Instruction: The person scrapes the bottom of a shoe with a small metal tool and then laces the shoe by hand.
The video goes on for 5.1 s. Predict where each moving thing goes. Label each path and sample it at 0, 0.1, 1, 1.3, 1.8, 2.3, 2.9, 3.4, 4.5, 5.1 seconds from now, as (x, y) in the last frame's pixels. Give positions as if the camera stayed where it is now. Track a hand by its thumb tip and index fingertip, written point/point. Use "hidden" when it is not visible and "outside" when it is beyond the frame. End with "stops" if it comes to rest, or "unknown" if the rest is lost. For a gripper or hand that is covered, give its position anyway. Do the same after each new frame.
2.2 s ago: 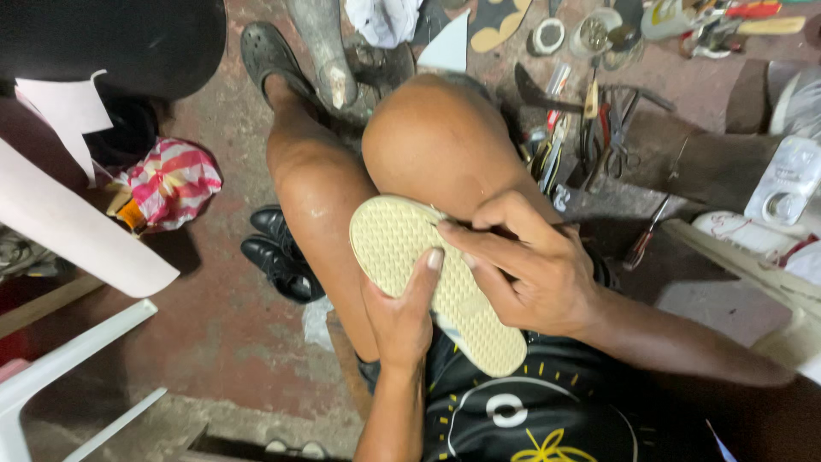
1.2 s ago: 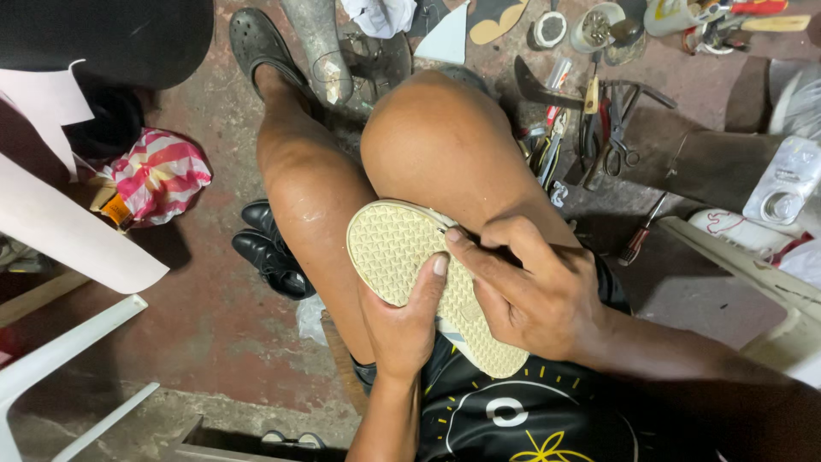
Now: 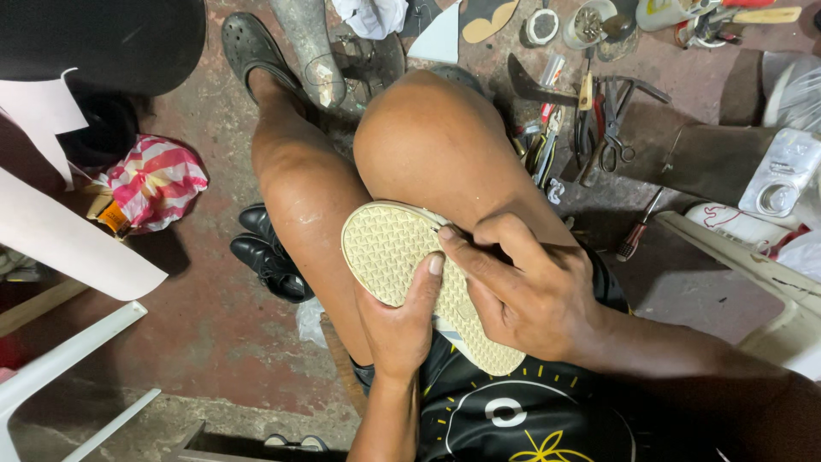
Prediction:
wooden-handled metal scraping tool: (484, 245) (481, 246) (489, 255) (478, 252) (503, 255) (484, 252) (493, 247) (479, 248) (473, 250) (476, 242)
left hand: (436, 262)/(422, 239) (435, 261)/(421, 237) (429, 261)/(412, 235) (433, 260)/(417, 235) (420, 265)/(412, 242) (431, 264)/(410, 237) (425, 263)/(413, 240) (428, 260)/(410, 237) (418, 248)/(379, 217) (418, 248)/(385, 217)
right hand: (478, 269)/(449, 238) (473, 269)/(443, 238) (484, 283)/(454, 245) (468, 272)/(440, 241) (484, 257)/(460, 223) (484, 279)/(450, 245) (479, 257)/(456, 231) (474, 273)/(444, 243) (464, 271)/(433, 241) (465, 252)/(437, 223)

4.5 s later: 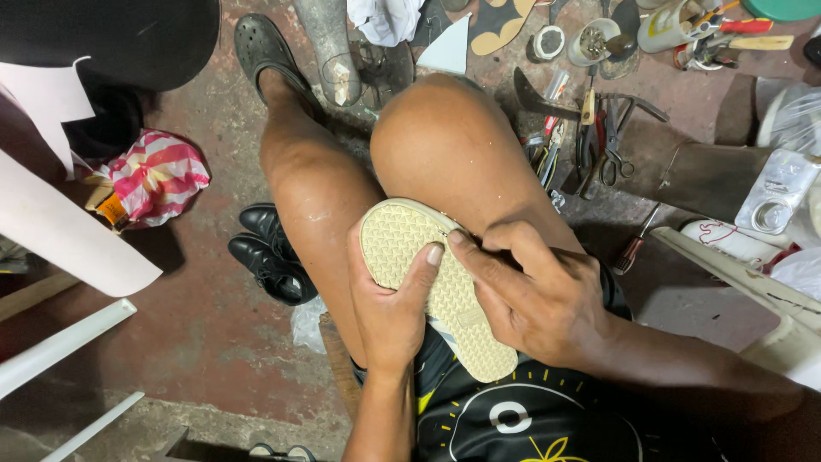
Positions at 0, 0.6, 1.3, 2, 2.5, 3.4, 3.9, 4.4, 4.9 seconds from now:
small sneaker with cream sole: (436, 285) (440, 288) (438, 282) (435, 286) (436, 288) (450, 301) (470, 334) (465, 339) (456, 332)
wooden-handled metal scraping tool: (494, 253) (499, 245) (490, 247) (475, 232) (493, 250) (511, 217) (495, 252) (505, 262) (497, 261)
left hand: (435, 250)/(398, 217) (436, 249)/(403, 217) (439, 246)/(399, 216) (424, 244)/(393, 213) (427, 247)/(395, 220) (451, 274)/(404, 227) (482, 326)/(448, 266) (459, 313)/(426, 268) (446, 306)/(419, 263)
right hand: (482, 274)/(457, 242) (486, 255)/(464, 224) (476, 267)/(450, 236) (462, 258)/(437, 230) (483, 277)/(454, 242) (477, 248)/(484, 223) (482, 289)/(470, 256) (481, 292)/(460, 247) (477, 274)/(455, 247)

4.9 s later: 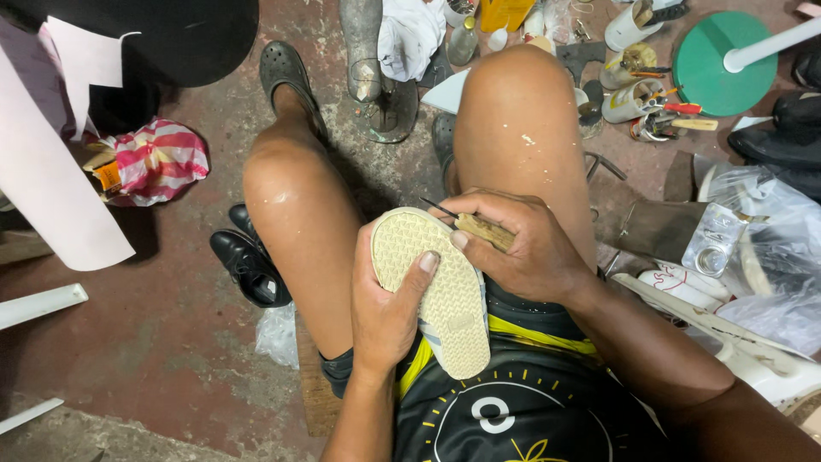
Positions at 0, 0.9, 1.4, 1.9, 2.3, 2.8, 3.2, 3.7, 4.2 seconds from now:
small sneaker with cream sole: (436, 287) (487, 288) (484, 291) (488, 292) (489, 278) (493, 279) (496, 285) (491, 290) (486, 290)
wooden-handled metal scraping tool: (477, 227) (501, 199) (500, 211) (503, 224) (527, 218) (530, 235) (531, 245) (530, 248) (522, 255)
left hand: (432, 257)/(411, 225) (506, 286)/(488, 241) (512, 290)/(503, 239) (503, 277)/(495, 265) (491, 281)/(487, 256) (482, 275)/(486, 243) (484, 277)/(482, 241) (483, 268)/(478, 245) (478, 258)/(475, 244)
right hand: (460, 237)/(443, 212) (497, 225)/(490, 222) (495, 226)/(489, 232) (502, 232)/(503, 246) (521, 272)/(500, 241) (504, 274)/(495, 244) (506, 269)/(498, 241) (504, 262)/(498, 244) (496, 256)/(498, 239)

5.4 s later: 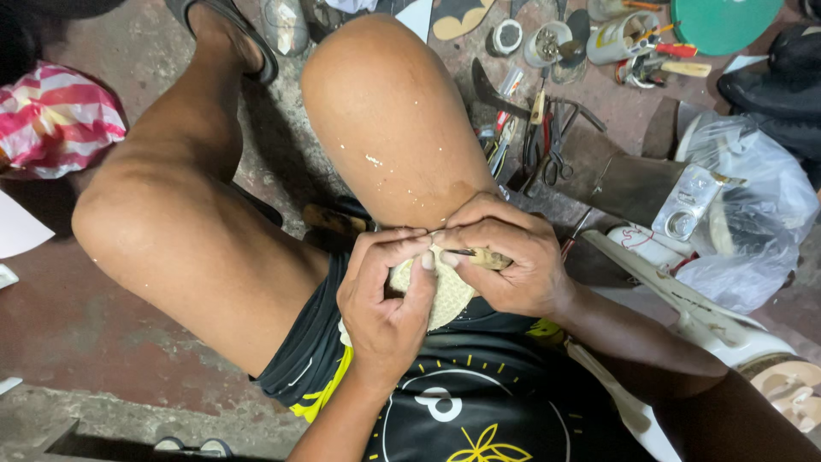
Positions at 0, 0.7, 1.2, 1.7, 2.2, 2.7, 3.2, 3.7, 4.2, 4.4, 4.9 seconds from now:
small sneaker with cream sole: (431, 286) (438, 284) (453, 288) (404, 296) (370, 305) (333, 318) (289, 333) (272, 315) (265, 324) (275, 333) (268, 357)
wooden-handled metal scraping tool: (478, 257) (493, 204) (485, 200) (471, 199) (433, 206) (389, 253) (355, 276) (328, 258) (304, 277) (289, 295) (273, 323)
left hand: (425, 257)/(420, 243) (443, 281)/(420, 240) (455, 291)/(432, 256) (388, 278)/(373, 250) (353, 337)/(312, 295) (325, 344)/(287, 324) (297, 348)/(244, 338) (287, 333)/(235, 320) (253, 355)/(226, 332) (261, 362)/(230, 336) (257, 382)/(227, 369)
right hand: (453, 258)/(446, 240) (455, 241)/(462, 233) (464, 255)/(472, 248) (443, 220)/(432, 211) (395, 244)/(375, 192) (358, 301)/(333, 231) (319, 310)/(291, 258) (302, 301)/(269, 238) (287, 319)/(235, 257) (278, 339)/(218, 287) (262, 366)/(204, 318)

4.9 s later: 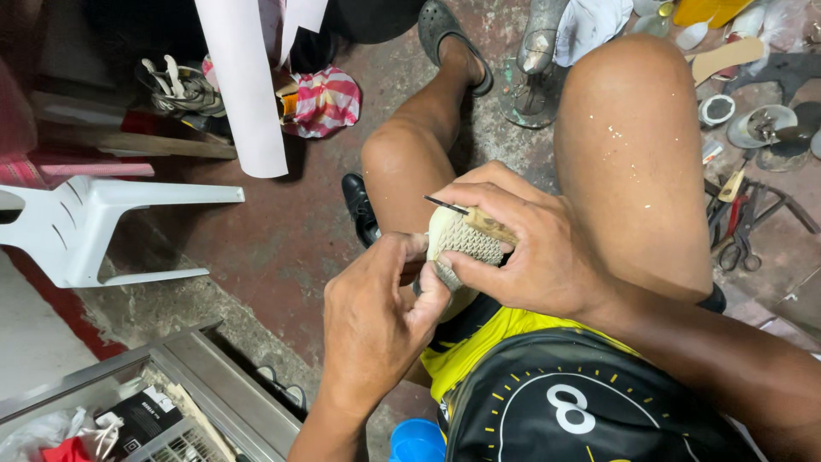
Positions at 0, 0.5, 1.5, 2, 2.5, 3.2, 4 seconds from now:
small sneaker with cream sole: (459, 249) (453, 253) (452, 224) (431, 232) (410, 231) (405, 220) (551, 239)
wooden-handled metal scraping tool: (478, 221) (467, 231) (493, 184) (481, 165) (458, 164) (530, 123) (663, 237)
left hand: (440, 267)/(424, 247) (419, 261)/(410, 250) (442, 256)/(428, 220) (443, 221)/(442, 204) (428, 209)/(423, 195) (376, 166)/(390, 143) (556, 195)/(545, 167)
right hand: (448, 257)/(439, 193) (439, 268)/(433, 205) (461, 221)/(447, 169) (454, 207)/(446, 162) (434, 203)/(425, 159) (503, 137)/(496, 140) (641, 238)/(649, 198)

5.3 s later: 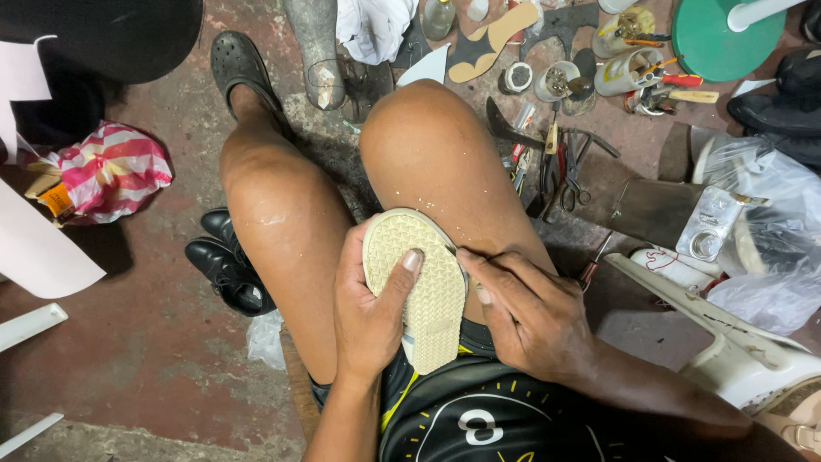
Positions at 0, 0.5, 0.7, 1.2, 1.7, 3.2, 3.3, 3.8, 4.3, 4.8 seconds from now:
wooden-handled metal scraping tool: (485, 266) (482, 265) (483, 262) (469, 258) (462, 254) (457, 242) (479, 249) (472, 258) (480, 262) (471, 260)
right hand: (484, 285)/(468, 252) (478, 288)/(461, 255) (478, 287)/(461, 253) (461, 274)/(449, 242) (456, 270)/(441, 241) (449, 264)/(434, 236) (462, 258)/(444, 230) (466, 283)/(451, 246) (481, 276)/(460, 248) (468, 283)/(448, 249)

